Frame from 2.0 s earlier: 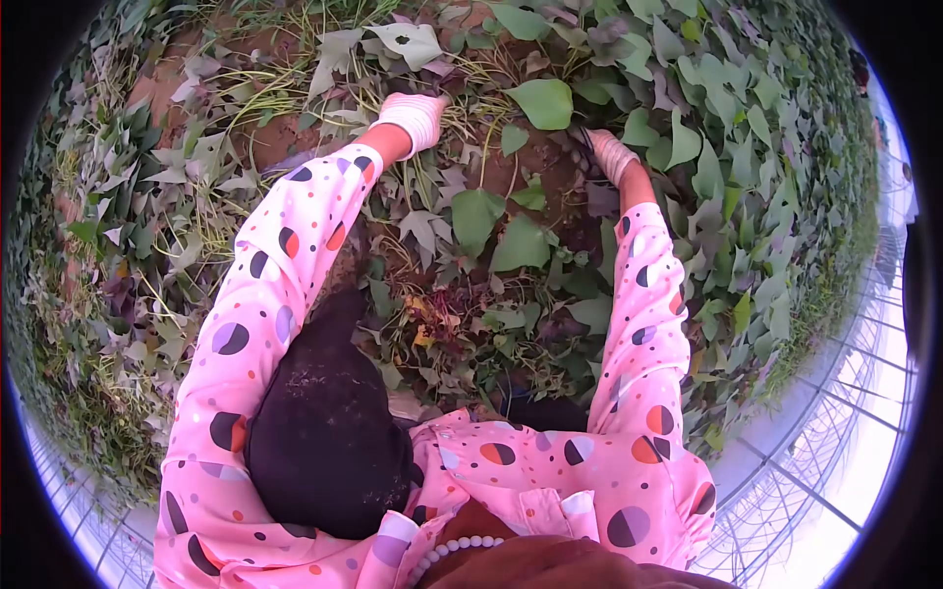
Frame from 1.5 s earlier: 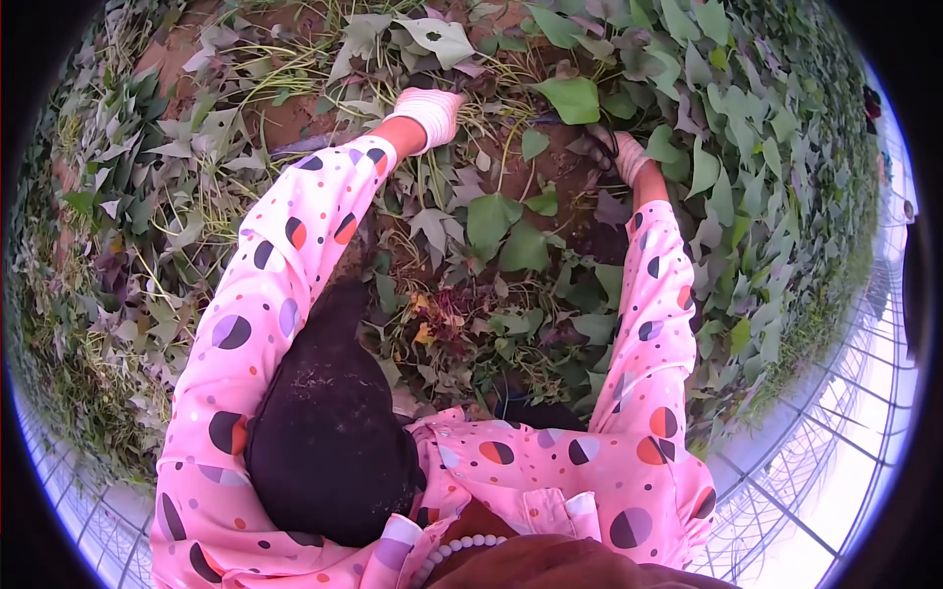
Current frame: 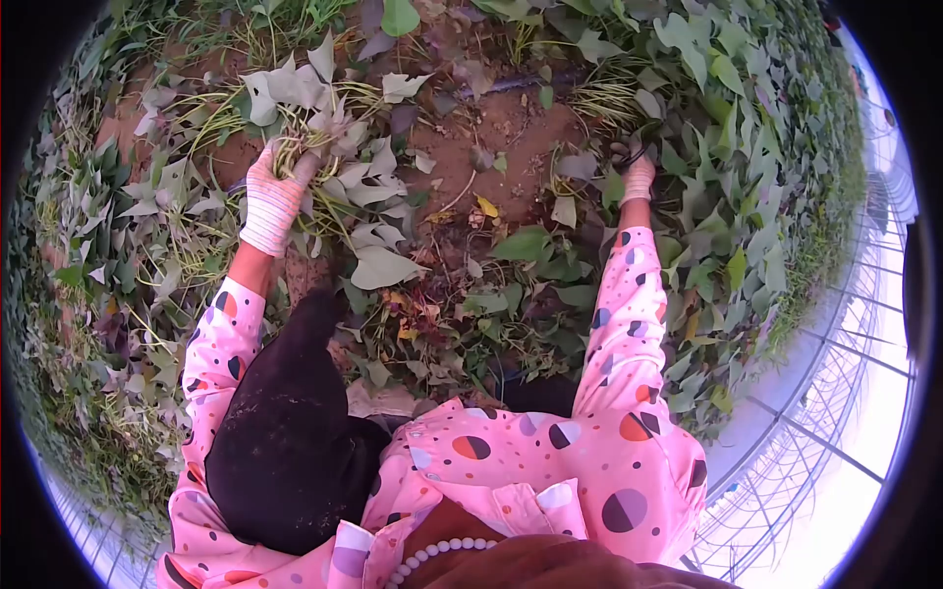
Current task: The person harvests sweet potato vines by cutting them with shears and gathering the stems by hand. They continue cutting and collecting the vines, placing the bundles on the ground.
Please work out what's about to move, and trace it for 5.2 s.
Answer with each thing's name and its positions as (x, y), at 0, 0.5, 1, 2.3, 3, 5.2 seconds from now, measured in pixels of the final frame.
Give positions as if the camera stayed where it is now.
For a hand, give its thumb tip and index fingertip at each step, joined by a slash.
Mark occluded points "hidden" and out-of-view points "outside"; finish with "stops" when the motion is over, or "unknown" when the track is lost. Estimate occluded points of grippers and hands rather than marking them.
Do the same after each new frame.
black shears: (631, 152) (584, 176) (562, 148) (602, 116) (585, 85) (773, 429)
thick bundle of sweet potato vines: (312, 133) (320, 139) (334, 155) (354, 174) (361, 175) (183, 519)
left hand: (315, 157)/(312, 139) (319, 163)/(309, 143) (336, 182)/(334, 158) (361, 204)/(366, 186) (368, 213)/(370, 193) (123, 529)/(114, 524)
right hand: (626, 137)/(615, 141) (567, 160)/(570, 180) (546, 146)/(559, 155) (610, 97)/(587, 107) (596, 59)/(581, 69) (746, 416)/(746, 389)

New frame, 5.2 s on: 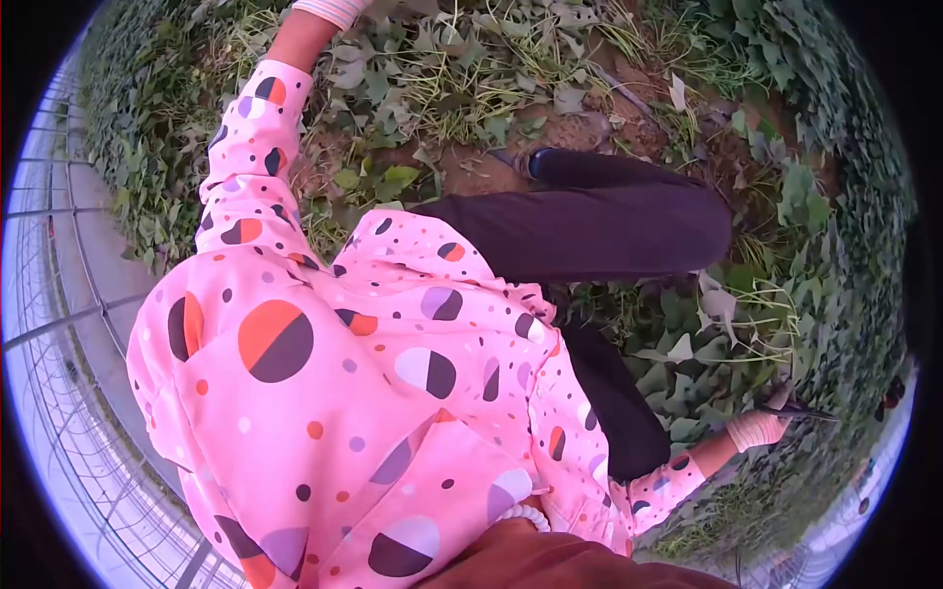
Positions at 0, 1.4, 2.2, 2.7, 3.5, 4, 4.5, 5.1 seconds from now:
black shears: (796, 412) (792, 437) (791, 446) (789, 448) (787, 450) (793, 430) (756, 189) (659, 82)
thick bundle of sweet potato vines: (420, 29) (565, 15) (622, 58) (630, 63) (588, 33) (560, 28) (568, 7) (568, 7)
bundle of long-stemmed sweet potato vines: (744, 324) (762, 347) (759, 363) (762, 363) (758, 363) (763, 348) (715, 186) (618, 85)
left hand: outside (579, 17)/outside (645, 109)/(646, 98) (633, 110)/(638, 106) (581, 71)/(592, 66) (547, 76)/(542, 60) (708, 144)/(745, 133) (628, 48)/(642, 47)
right hand: (790, 381)/(786, 379) (790, 413)/(788, 412) (782, 429)/(792, 421) (785, 425)/(787, 425) (774, 429)/(786, 424) (787, 409)/(787, 407) (735, 183)/(731, 182) (669, 69)/(639, 77)

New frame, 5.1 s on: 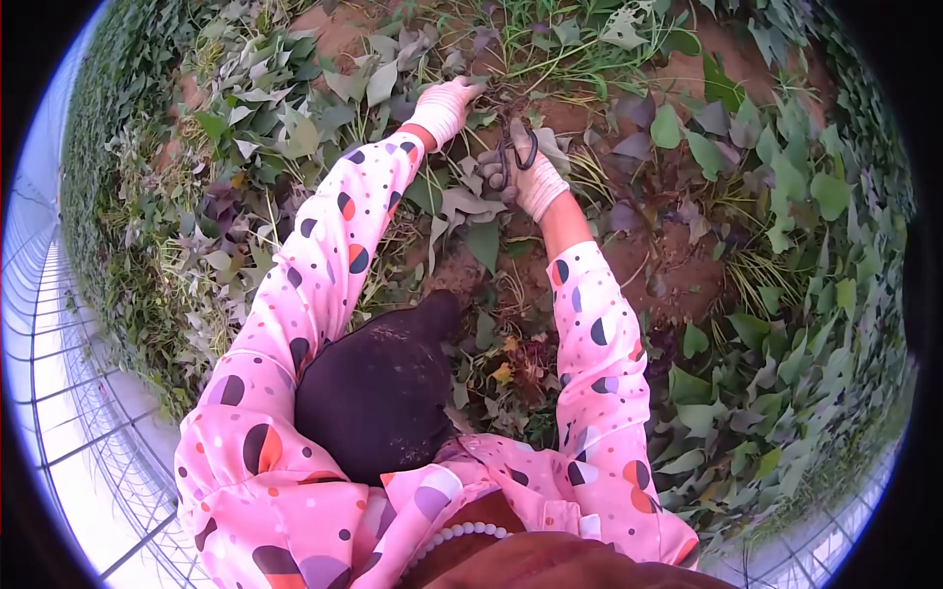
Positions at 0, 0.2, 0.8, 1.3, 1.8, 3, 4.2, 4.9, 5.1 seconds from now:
black shears: (514, 147) (518, 144) (507, 199) (519, 155) (491, 165) (561, 276) (621, 567) (614, 552) (608, 555)
bundle of long-stemmed sweet potato vines: (469, 184) (466, 179) (348, 113) (418, 140) (416, 138) (335, 106) (572, 558) stops
left hand: (465, 106)/(483, 88) (469, 113)/(476, 100) (265, 105)/(262, 104) (403, 132)/(406, 121) (402, 121)/(413, 109) (236, 76)/(237, 60) (638, 576)/(650, 562) (622, 575)/(653, 551) (604, 576)/(636, 555)
right hand: (518, 117)/(485, 159) (515, 116)/(498, 149) (508, 175)/(484, 208) (532, 130)/(507, 152) (500, 140)/(473, 177) (554, 264)/(536, 285) (593, 570)/(613, 552) (588, 549)/(605, 539) (585, 553)/(605, 542)

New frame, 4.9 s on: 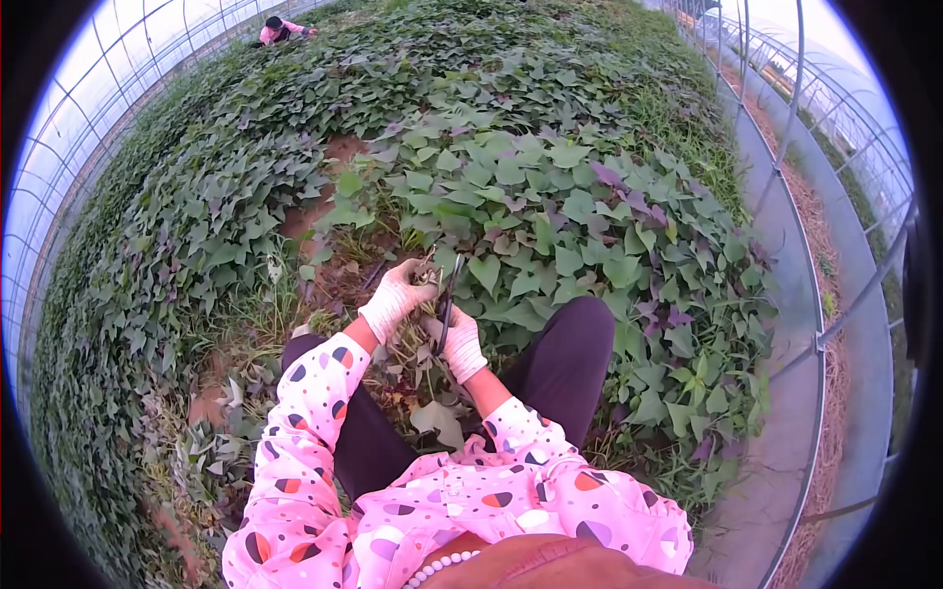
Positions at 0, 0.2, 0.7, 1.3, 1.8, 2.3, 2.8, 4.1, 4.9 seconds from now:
black shears: (448, 302) (447, 305) (450, 305) (448, 305) (460, 313) (580, 337) (604, 328) (565, 341) (545, 336)
bundle of long-stemmed sweet potato vines: (423, 331) (420, 331) (424, 330) (423, 331) (399, 304) (354, 277) (362, 290) (393, 299) (421, 290)
left hand: (438, 286)/(433, 270) (431, 299)/(427, 282) (445, 298)/(420, 272) (439, 285)/(440, 281) (395, 256)/(398, 263) (322, 240)/(319, 234) (348, 257)/(345, 255) (392, 295)/(391, 277) (413, 292)/(413, 271)
right hand: (424, 320)/(424, 310) (423, 321)/(422, 309) (425, 325)/(425, 316) (421, 322)/(423, 317) (435, 318)/(436, 307) (577, 333)/(583, 330) (603, 316)/(611, 325) (564, 328)/(570, 343) (547, 326)/(557, 340)

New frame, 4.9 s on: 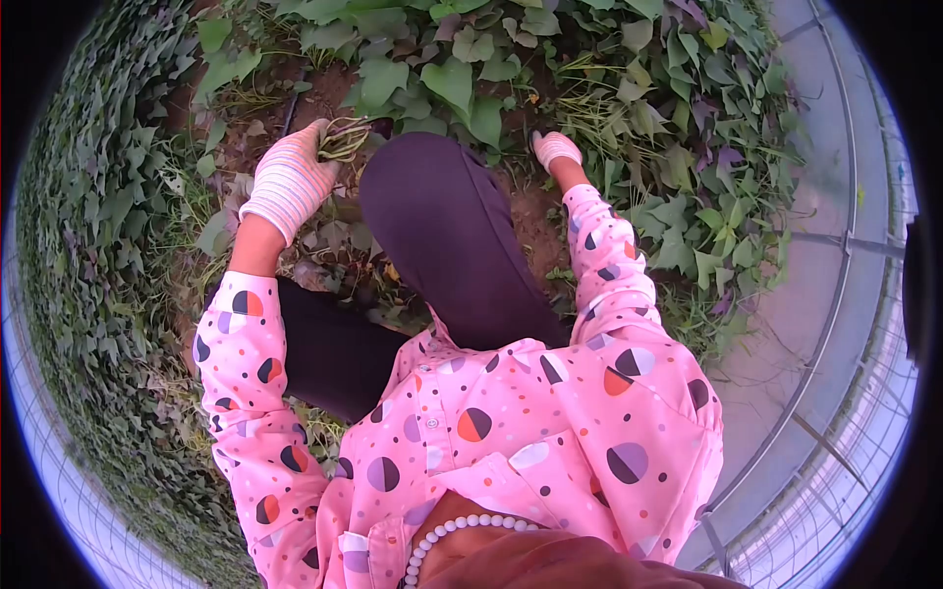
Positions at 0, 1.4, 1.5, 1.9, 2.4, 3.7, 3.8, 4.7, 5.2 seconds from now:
black shears: (533, 143) (466, 89) (407, 90) (537, 104) (515, 181) hidden hidden hidden (585, 139)
bundle of long-stemmed sweet potato vines: (342, 150) (340, 90) (346, 84) (321, 87) (333, 89) (317, 109) (311, 109) (329, 122) (347, 144)
left hand: (330, 163)/(321, 125) (360, 101)/(363, 84) (365, 106)/(362, 86) (318, 65)/(309, 67) (333, 83)/(329, 73) (331, 114)/(343, 96) (326, 125)/(339, 90) (350, 132)/(352, 119) (368, 150)/(366, 131)
right hand: (535, 131)/(549, 146) (458, 110)/(469, 99) (400, 119)/(409, 108) (544, 80)/(528, 91) (515, 166)/(516, 167) (508, 104)/(516, 114) (495, 128)/(506, 134) (493, 102)/(506, 108) (584, 116)/(568, 132)

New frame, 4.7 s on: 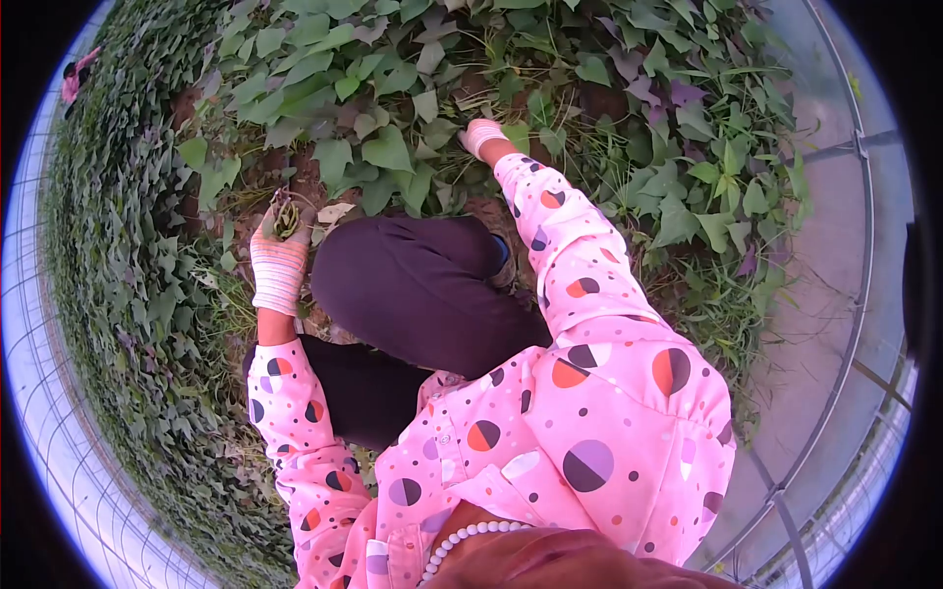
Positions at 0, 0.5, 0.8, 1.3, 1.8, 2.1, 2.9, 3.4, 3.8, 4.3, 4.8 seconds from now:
black shears: hidden (555, 135) (541, 113) (534, 126) hidden hidden (493, 150) (539, 134) (542, 132) (507, 118) (475, 107)
bundle of long-stemmed sweet potato vines: (290, 216) (309, 230) (306, 233) (315, 235) (316, 232) (317, 222) (275, 216) (272, 235) (282, 230) (279, 236) (256, 237)
left hand: (310, 218)/(308, 208) (327, 229)/(322, 213) (316, 230)/(318, 214) (326, 232)/(321, 215) (307, 219)/(316, 213) (316, 213)/(326, 206) (230, 224)/(224, 210) (237, 233)/(238, 222) (261, 224)/(259, 214) (287, 237)/(274, 222) (259, 226)/(263, 216)
right hand: (455, 132)/(473, 132) (545, 114)/(537, 134) (537, 117)/(542, 110) (529, 103)/(525, 113) (516, 99)/(522, 91) (528, 101)/(526, 101) (487, 129)/(470, 149) (525, 108)/(521, 136) (530, 116)/(535, 128) (494, 109)/(497, 116) (432, 122)/(437, 114)

